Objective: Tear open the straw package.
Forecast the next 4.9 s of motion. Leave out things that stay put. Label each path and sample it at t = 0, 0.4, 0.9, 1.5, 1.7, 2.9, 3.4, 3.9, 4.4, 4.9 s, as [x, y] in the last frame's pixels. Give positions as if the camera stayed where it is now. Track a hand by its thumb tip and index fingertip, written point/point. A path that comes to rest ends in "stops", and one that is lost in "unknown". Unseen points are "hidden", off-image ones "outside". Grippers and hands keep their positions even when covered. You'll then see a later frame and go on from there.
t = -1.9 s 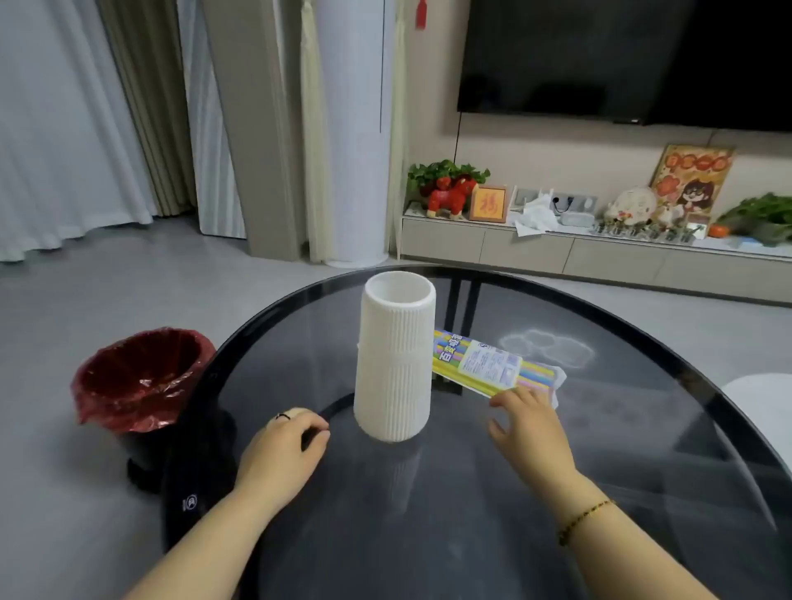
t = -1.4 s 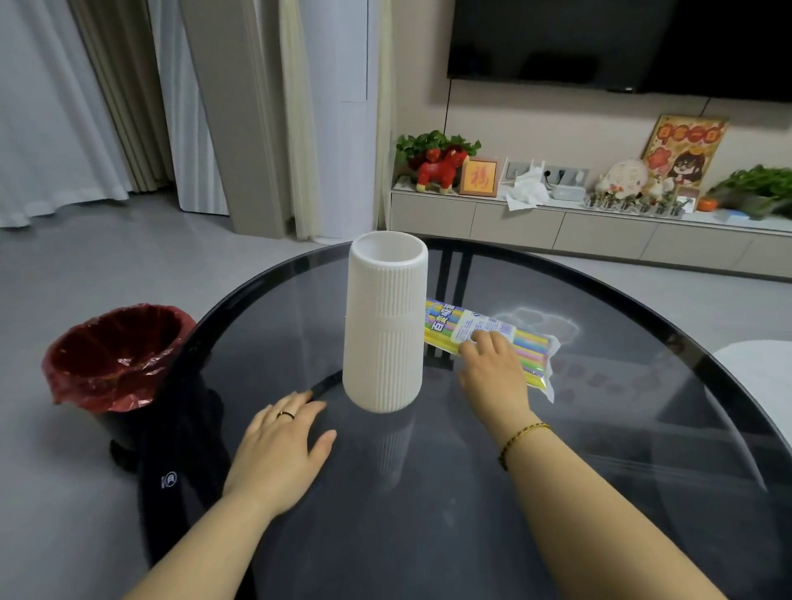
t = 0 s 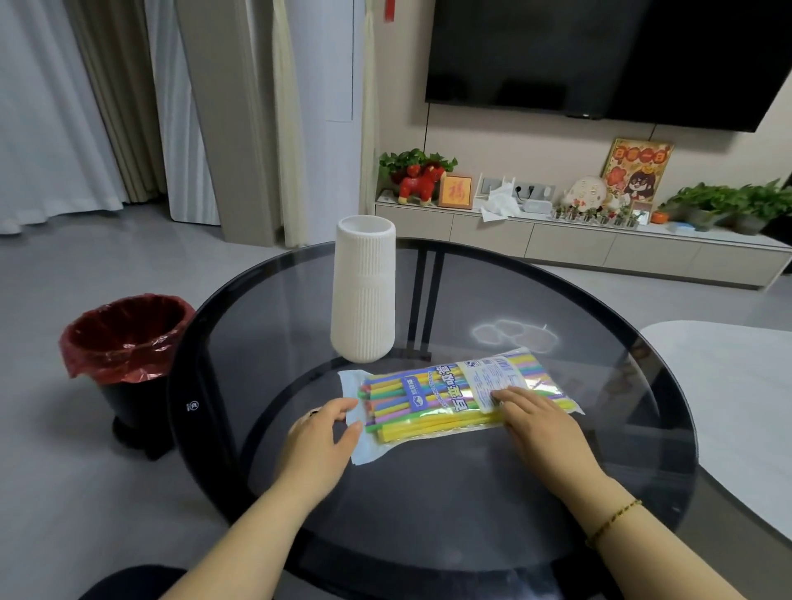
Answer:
clear plastic straw package: [455, 398] [432, 380] [423, 366] [425, 362] [417, 358] [410, 354] [415, 353] [410, 354] [424, 346] [423, 348]
left hand: [354, 411]/[352, 388] [360, 416]/[350, 394] [359, 416]/[352, 407] [360, 402]/[348, 404] [366, 397]/[380, 407] [374, 406]/[383, 413] [381, 413]/[390, 422] [383, 410]/[385, 425] [369, 418]/[361, 426] [378, 402]/[383, 413]
right hand: [513, 465]/[503, 436] [479, 388]/[475, 363] [357, 468]/[365, 441] [387, 446]/[389, 429] [392, 421]/[394, 418] [377, 436]/[390, 426] [388, 408]/[392, 406] [393, 419]/[398, 423] [439, 381]/[443, 390] [394, 414]/[406, 416]

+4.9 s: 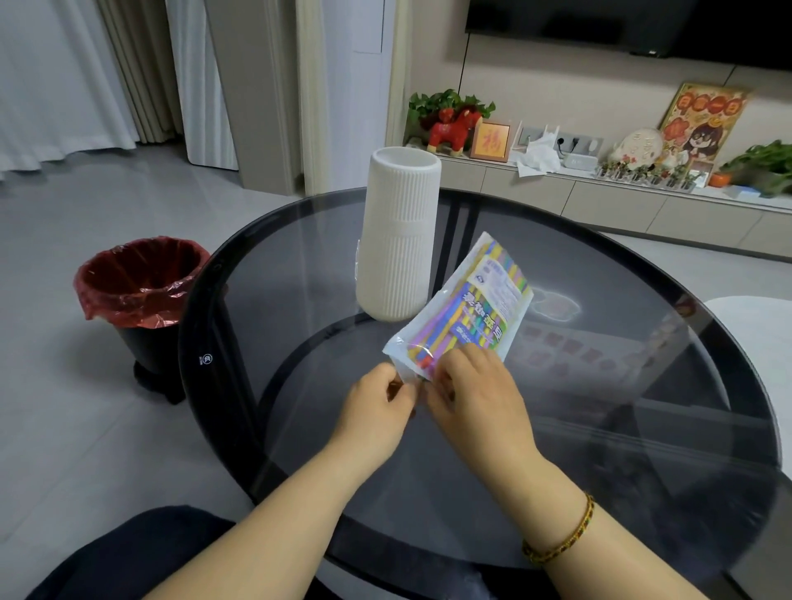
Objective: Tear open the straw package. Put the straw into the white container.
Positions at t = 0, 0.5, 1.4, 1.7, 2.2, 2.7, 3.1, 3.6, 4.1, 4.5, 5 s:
clear plastic straw package: [470, 313] [471, 305] [512, 333] [534, 293] [548, 284] [540, 328] [573, 282] [565, 339] [583, 370] [578, 370] [580, 360]
left hand: [411, 370]/[417, 383] [389, 354]/[400, 337] [402, 364]/[426, 351] [382, 351]/[419, 346] [395, 355]/[429, 358] [404, 358]/[400, 330] [401, 356]/[441, 364] [399, 359]/[403, 348] [361, 359]/[368, 346] [376, 373]/[384, 335] [336, 346]/[337, 333]
right hand: [429, 386]/[445, 390] [432, 372]/[450, 370] [502, 329]/[479, 320] [484, 320]/[486, 298] [521, 300]/[500, 276] [516, 318]/[511, 313] [513, 312]/[519, 285] [533, 331]/[537, 323] [598, 371]/[618, 386] [452, 385]/[464, 343] [431, 388]/[446, 332]

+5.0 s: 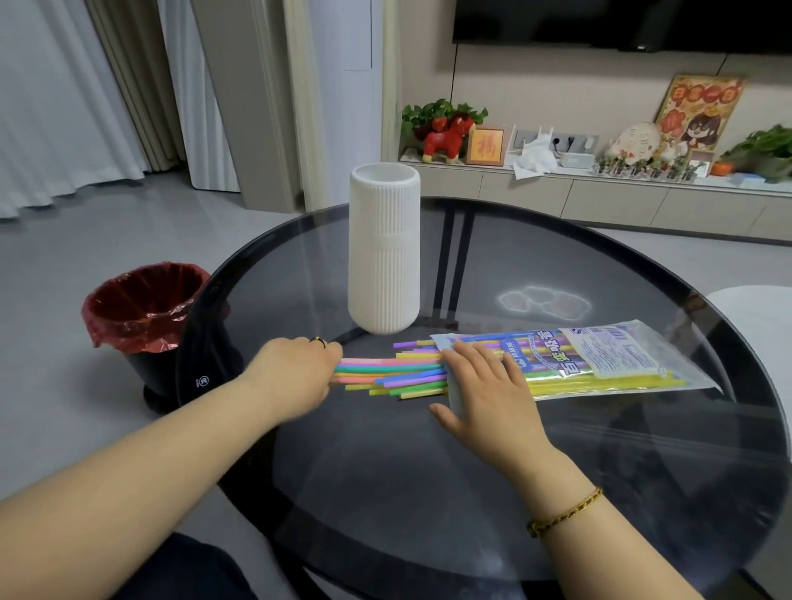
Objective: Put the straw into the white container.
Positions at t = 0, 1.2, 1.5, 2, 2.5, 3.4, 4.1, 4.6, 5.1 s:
bunch of mostly pink, orange and teal straws: [402, 367] [299, 333] [270, 280] [271, 255] [309, 297] outside [399, 161] stops
bunch of mostly yellow, green and blue straws: [415, 390] [415, 390] [415, 390] [415, 390] [415, 390] [415, 390] [415, 390] [415, 390] [351, 390]
left hand: [328, 361]/[330, 348] [213, 306]/[216, 299] [181, 263]/[163, 175] [310, 179]/[297, 178] [347, 203]/[340, 214] [400, 227]/[344, 160] [403, 230]/[377, 172] [374, 253]/[344, 218] [423, 399]/[420, 353]
right hand: [424, 398]/[437, 342] [319, 342]/[323, 318] [296, 292]/[308, 288] [255, 314]/[264, 319] [273, 325]/[280, 330] [433, 17]/[434, 21] [374, 150]/[380, 146] [422, 167]/[448, 158] [471, 354]/[470, 335]

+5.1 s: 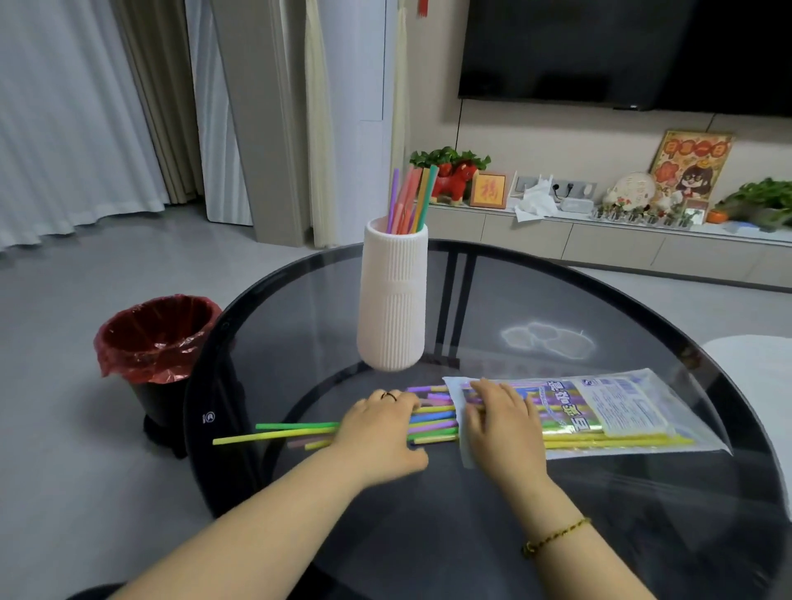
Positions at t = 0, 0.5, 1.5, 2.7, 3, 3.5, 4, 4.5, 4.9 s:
bunch of mostly yellow, green and blue straws: [353, 432] [368, 441] [255, 391] [239, 316] [304, 278] [288, 201] [327, 213] [347, 215] [356, 327]
left hand: [423, 444]/[420, 396] [413, 416]/[420, 379] [306, 381]/[301, 374] [320, 363]/[334, 345] [324, 325]/[290, 241] [370, 174]/[365, 194] [396, 197]/[387, 225] [403, 241]/[390, 265] [399, 306]/[388, 321]
right hand: [470, 400]/[469, 380] [470, 396]/[470, 378] [470, 398]/[466, 384] [326, 388]/[331, 406] [354, 362]/[345, 380] [304, 303]/[306, 321] [315, 321]/[323, 326] [311, 370]/[322, 364] [311, 403]/[330, 378]

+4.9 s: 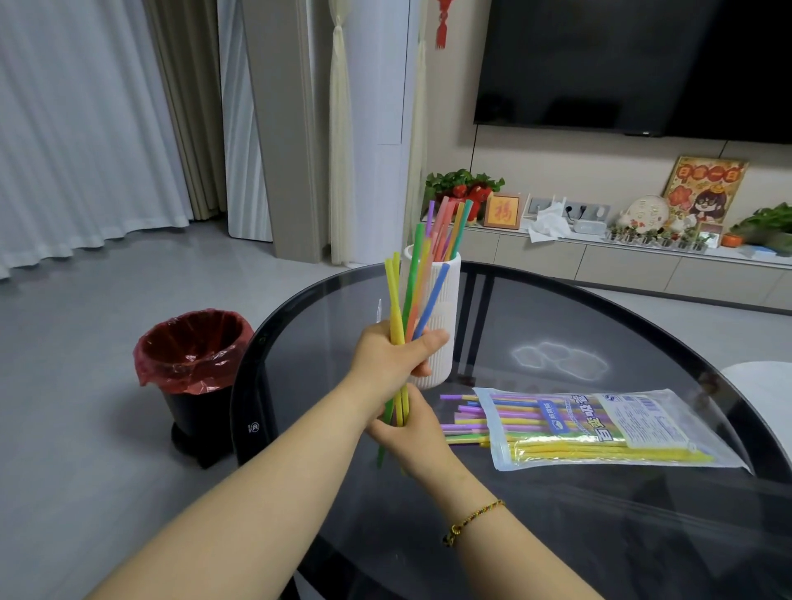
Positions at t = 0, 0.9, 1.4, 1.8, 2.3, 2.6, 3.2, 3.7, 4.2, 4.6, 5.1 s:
clear plastic straw package: [604, 428] [604, 428] [604, 428] [604, 428] [604, 428] [610, 430] [614, 426] [616, 428] [620, 427] [624, 437] [624, 437]
bunch of mostly yellow, green and blue straws: [403, 346] [512, 250] [519, 131] [441, 240] stops
bunch of mostly purple, green and yellow straws: [473, 430] [473, 430] [473, 430] [473, 430] [473, 430] [478, 431] [498, 422] [451, 423] [363, 390] [345, 367] [420, 343]
left hand: [440, 327]/[430, 341] [414, 301]/[391, 267] [454, 289]/[406, 235] [452, 287]/[415, 251] [425, 321]/[383, 284] [480, 449]/[479, 405] [457, 409]/[466, 395] [385, 410]/[397, 397] [271, 370]/[282, 362] [257, 335]/[278, 322] [305, 296]/[294, 203]
right hand: [354, 415]/[370, 392] [473, 254]/[472, 276] [475, 145]/[463, 163] [431, 203]/[445, 186] [523, 278]/[519, 265] [530, 417]/[525, 407] [527, 412]/[523, 404] [527, 413]/[522, 402] [536, 414]/[540, 397] [339, 405]/[359, 327] [390, 338]/[400, 356]

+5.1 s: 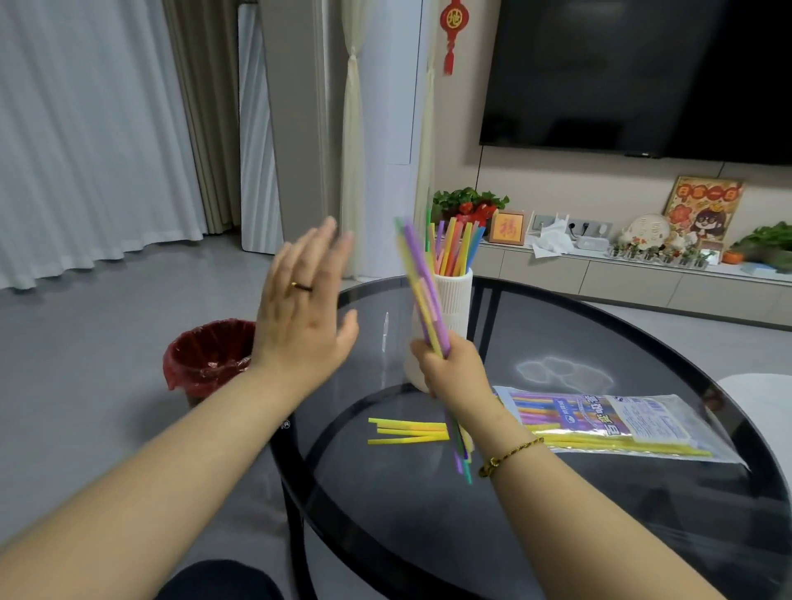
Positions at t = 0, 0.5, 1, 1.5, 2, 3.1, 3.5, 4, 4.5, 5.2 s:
clear plastic straw package: [616, 426] [616, 426] [616, 426] [616, 426] [616, 426] [616, 426] [618, 408] [620, 406] [617, 408] [608, 410]
bunch of mostly purple, green and yellow straws: [439, 346] [446, 350] [452, 375] [544, 241] [530, 162] [449, 261] stops
bunch of yellow, purple and red straws: [433, 430] [433, 430] [433, 430] [433, 430] [433, 430] [433, 430] [462, 428] [456, 424] [440, 415] [328, 361]
left hand: [345, 304]/[341, 228] [489, 305]/[488, 300] [488, 308]/[490, 317] [424, 291]/[401, 260] [466, 294]/[423, 246] [446, 347]/[432, 333] [490, 446]/[488, 397] [481, 417]/[481, 402] [459, 408]/[463, 400] [325, 342]/[334, 342]
right hand: [414, 342]/[424, 356] [418, 371]/[418, 381] [424, 381]/[424, 391] [501, 240]/[502, 248] [492, 168]/[487, 181] [510, 300]/[506, 291] [525, 410]/[525, 396] stops

